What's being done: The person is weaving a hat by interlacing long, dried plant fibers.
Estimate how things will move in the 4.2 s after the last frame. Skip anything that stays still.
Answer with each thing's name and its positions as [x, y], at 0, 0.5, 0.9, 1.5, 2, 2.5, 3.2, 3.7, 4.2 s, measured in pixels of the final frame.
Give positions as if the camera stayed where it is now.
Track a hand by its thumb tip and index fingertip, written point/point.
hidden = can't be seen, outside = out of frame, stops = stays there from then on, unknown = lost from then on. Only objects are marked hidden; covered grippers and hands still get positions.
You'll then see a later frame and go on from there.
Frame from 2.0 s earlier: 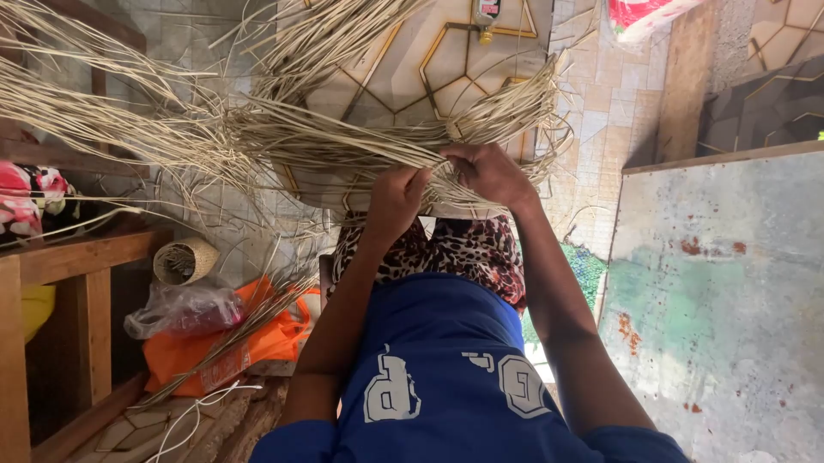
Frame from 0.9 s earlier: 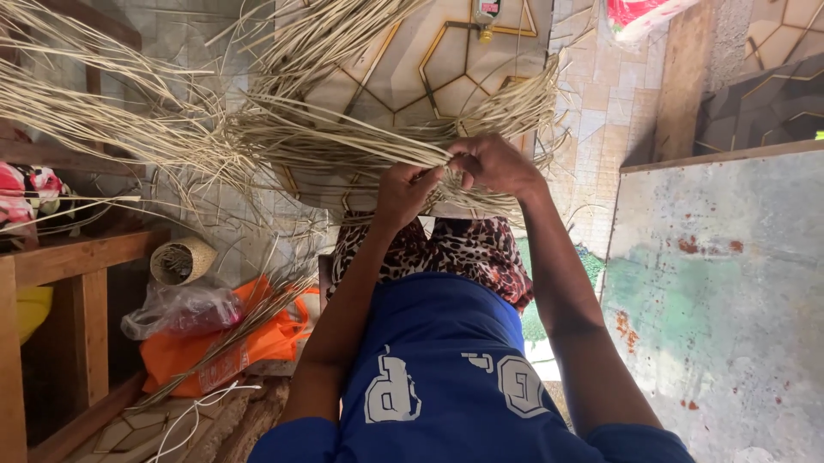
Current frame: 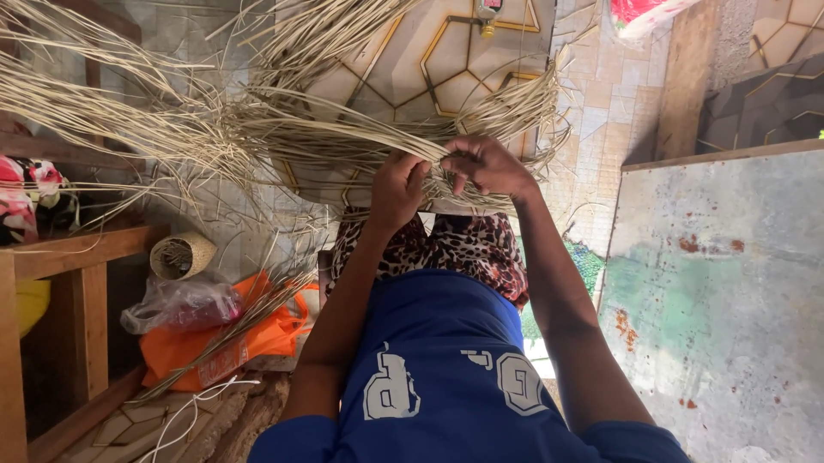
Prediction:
left hand: [424, 160]/[429, 157] [413, 160]/[420, 160] [405, 159]/[418, 160] [428, 167]/[429, 162] [436, 172]/[438, 171] [441, 169]/[443, 172] [438, 160]/[444, 161] stops
right hand: [448, 165]/[439, 160] [447, 164]/[441, 164] [449, 164]/[443, 164] [458, 147]/[447, 130] [443, 175]/[436, 167] [451, 190]/[446, 184] [453, 180]/[458, 170] [449, 177]/[457, 184] [461, 168]/[452, 160]

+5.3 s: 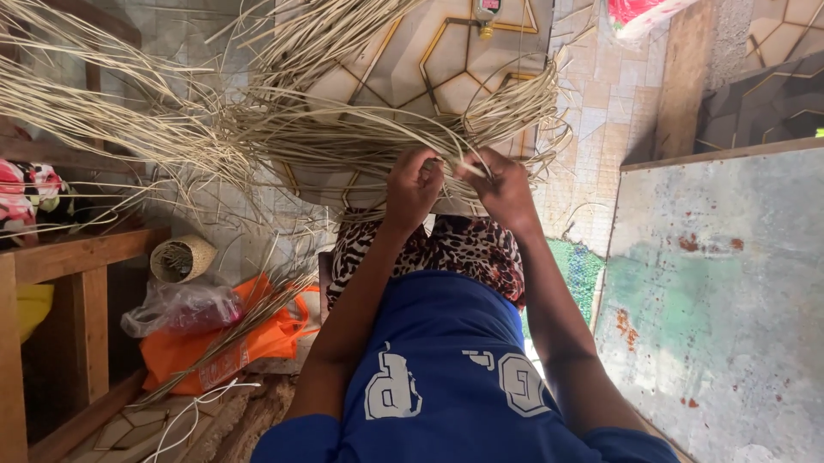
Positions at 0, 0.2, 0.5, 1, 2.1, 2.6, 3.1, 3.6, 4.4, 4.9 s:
left hand: [439, 163]/[438, 153] [440, 166]/[439, 161] [446, 163]/[443, 168] [449, 161]/[437, 177] [452, 168]/[452, 170] [445, 166]/[449, 160] [446, 165]/[444, 172] [447, 168]/[446, 173] [451, 166]/[441, 187] [445, 158]/[430, 183]
right hand: [458, 173]/[459, 167] [457, 183]/[460, 182] [454, 187]/[458, 187] [471, 179]/[475, 172] [460, 166]/[455, 165] [445, 159]/[442, 143] [473, 174]/[470, 170] [471, 190]/[477, 193] [468, 185]/[472, 184] [453, 183]/[467, 203]

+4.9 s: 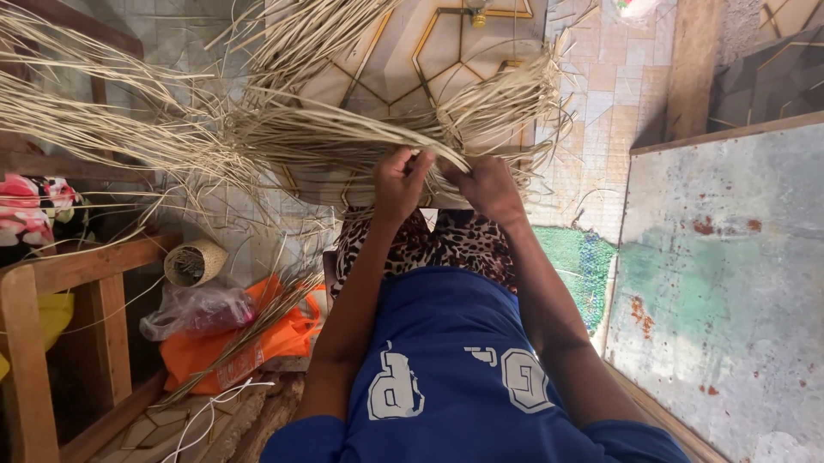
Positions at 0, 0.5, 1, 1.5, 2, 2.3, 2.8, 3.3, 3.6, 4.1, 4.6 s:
left hand: [432, 150]/[419, 176] [432, 156]/[426, 175] [436, 157]/[435, 162] [433, 159]/[432, 154] [431, 159]/[432, 156] [437, 158]/[435, 158] [438, 161]/[435, 170] [442, 157]/[436, 182] [439, 167]/[439, 178] [443, 167]/[442, 176] [442, 170]/[446, 164]
right hand: [443, 175]/[460, 195] [443, 187]/[459, 192] [446, 152]/[448, 163] [438, 144]/[433, 138] [451, 166]/[446, 155] [443, 178]/[450, 181] [461, 176]/[477, 175] [459, 182]/[468, 194] [454, 187]/[467, 189] [449, 168]/[445, 164] [445, 146]/[453, 145]

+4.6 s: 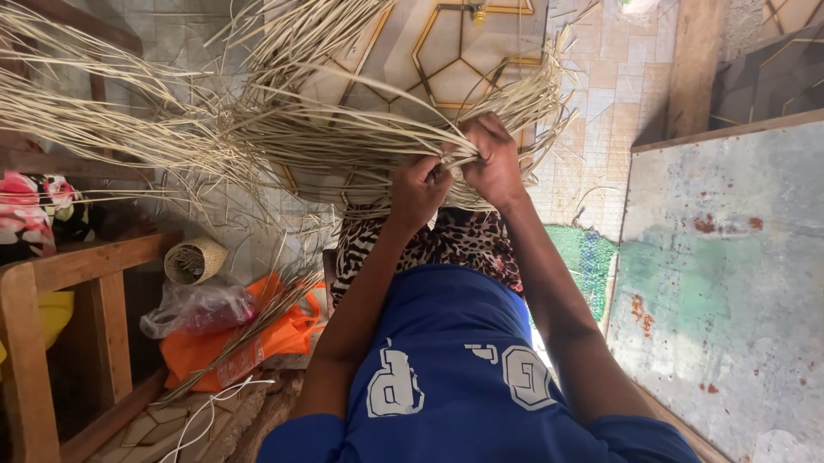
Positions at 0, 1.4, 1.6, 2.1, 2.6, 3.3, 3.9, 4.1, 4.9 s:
partly woven hat with long dried fibers: [451, 156] [459, 169] [459, 170] [459, 168] [459, 165] [455, 155] [467, 167] stops
right hand: [447, 145]/[455, 144] [462, 185]/[472, 171] [459, 187]/[475, 183] [459, 190]/[462, 186] [466, 172]/[460, 165] [453, 156]/[451, 147] [475, 185]/[479, 190] [468, 182]/[486, 203] [471, 180]/[466, 171]

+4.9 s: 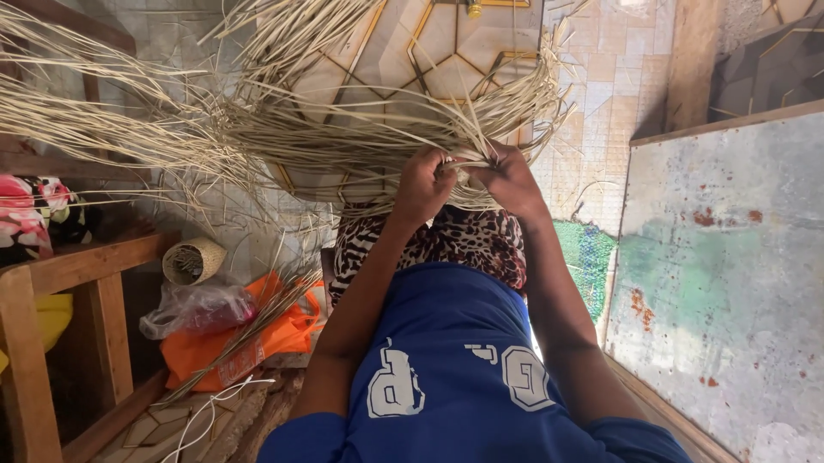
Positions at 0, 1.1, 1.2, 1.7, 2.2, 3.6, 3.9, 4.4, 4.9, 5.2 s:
left hand: [453, 172]/[452, 171] [453, 167]/[453, 163] [450, 163]/[450, 166] [453, 172]/[451, 169] [453, 148]/[458, 153] [463, 172]/[457, 177] [463, 170]/[456, 177] [458, 158]/[451, 161] [464, 161]/[462, 151] [454, 165]/[456, 153]
right hand: [469, 176]/[463, 167] [462, 183]/[458, 172] [476, 175]/[480, 156] [463, 182]/[467, 171] [469, 171]/[468, 185] [483, 168]/[472, 157] [468, 173]/[464, 163] [467, 152]/[505, 105] [460, 150]/[473, 171] [708, 28]/[713, 35]

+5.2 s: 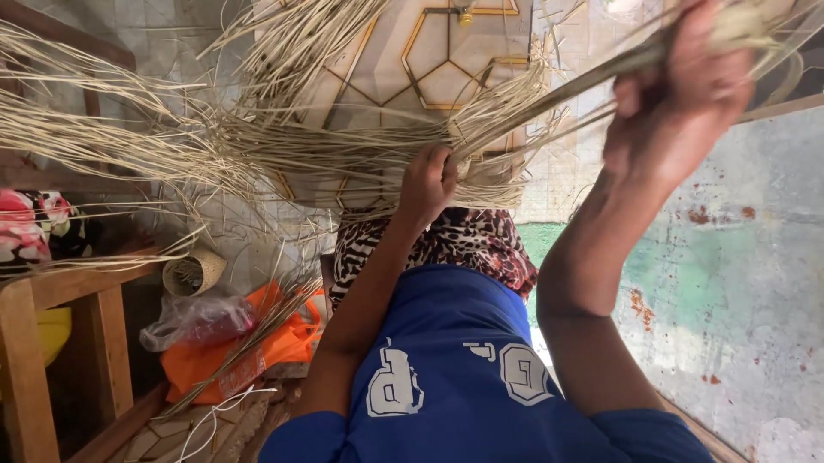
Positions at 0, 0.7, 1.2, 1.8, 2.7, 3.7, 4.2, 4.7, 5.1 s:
partly woven hat with long dried fibers: [458, 157] [436, 157] [447, 157] [447, 158] [431, 162] [454, 157] [456, 159] [460, 155] [470, 159]
left hand: [448, 165]/[449, 154] [444, 148]/[439, 174] [442, 154]/[443, 156] [453, 169]/[449, 158] [452, 162]/[442, 197] [451, 154]/[452, 173] [452, 151]/[446, 190] [449, 156]/[434, 161] [409, 166]/[433, 165]
right hand: [688, 24]/[693, 30] [411, 216]/[455, 151] [528, 222]/[549, 204] [423, 188]/[453, 159] [307, 36]/[358, 61] [456, 170]/[468, 150] [458, 155]/[465, 168] [474, 196]/[479, 141] [487, 192]/[485, 140]

